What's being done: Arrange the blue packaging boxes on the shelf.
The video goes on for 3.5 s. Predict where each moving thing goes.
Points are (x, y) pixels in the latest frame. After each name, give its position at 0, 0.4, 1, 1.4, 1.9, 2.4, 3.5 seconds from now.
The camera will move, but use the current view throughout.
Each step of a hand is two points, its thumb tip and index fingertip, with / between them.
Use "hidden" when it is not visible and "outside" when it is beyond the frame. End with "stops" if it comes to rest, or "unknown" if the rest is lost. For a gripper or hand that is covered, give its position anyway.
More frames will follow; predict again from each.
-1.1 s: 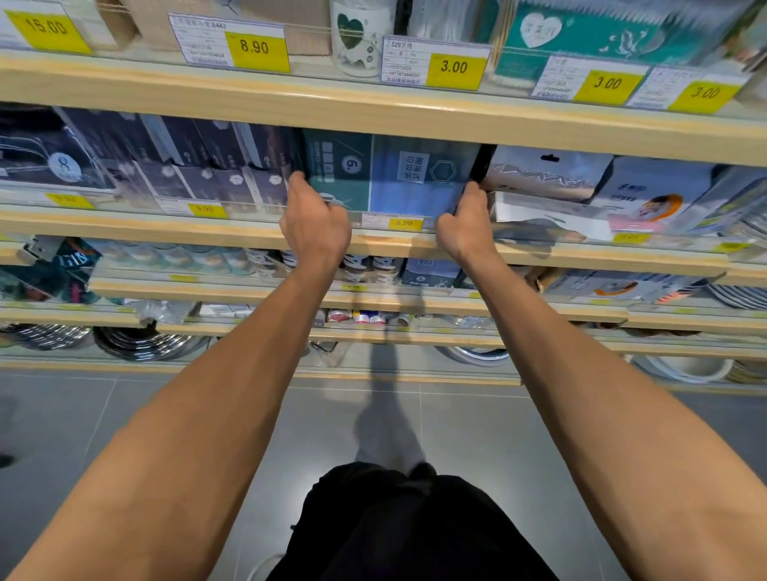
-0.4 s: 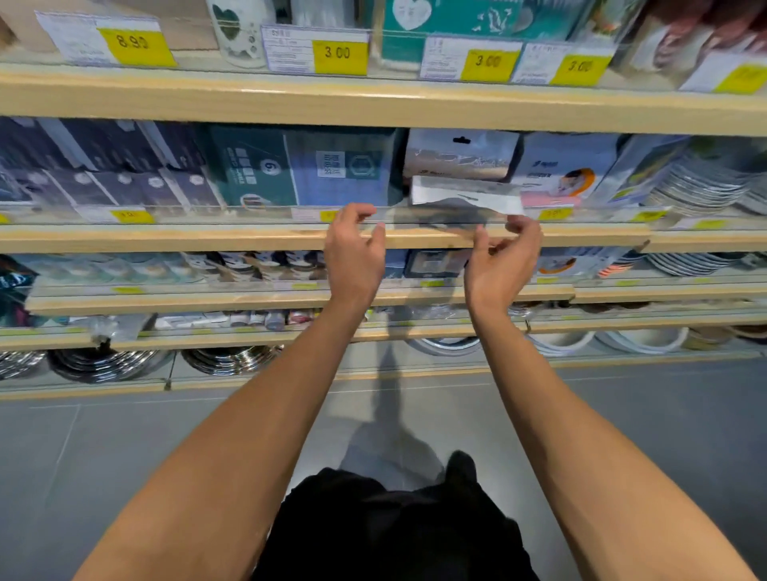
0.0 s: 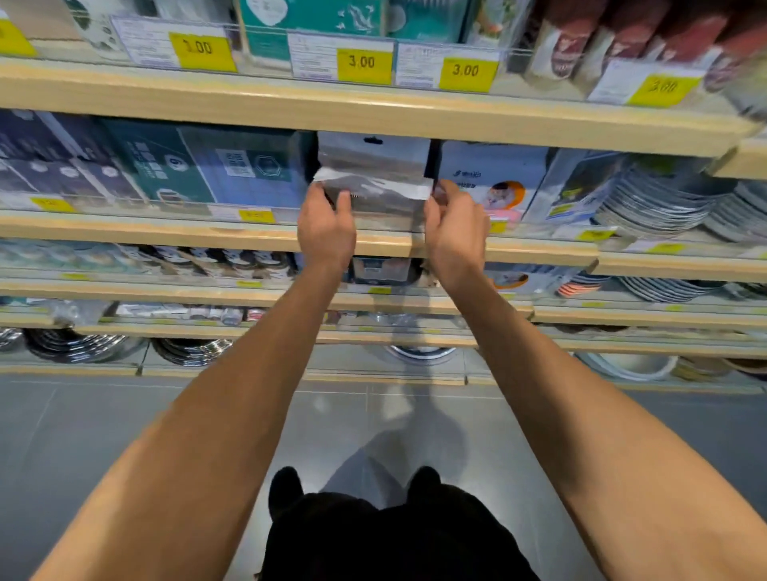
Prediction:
gray-blue pouch with orange circle picture: (375, 196) (381, 176) (379, 176) (378, 175) (376, 178) (374, 172) (385, 179)
left hand: (345, 187)/(334, 185) (345, 167)/(339, 172) (349, 176)/(324, 161) (360, 209)/(358, 171) (412, 227)/(410, 182) (376, 179)/(361, 176) (561, 242)/(549, 212)
right hand: (437, 193)/(436, 190) (433, 161)/(434, 165) (446, 165)/(444, 159) (424, 187)/(420, 173) (516, 215)/(523, 205) (507, 214)/(522, 202) (603, 221)/(620, 214)

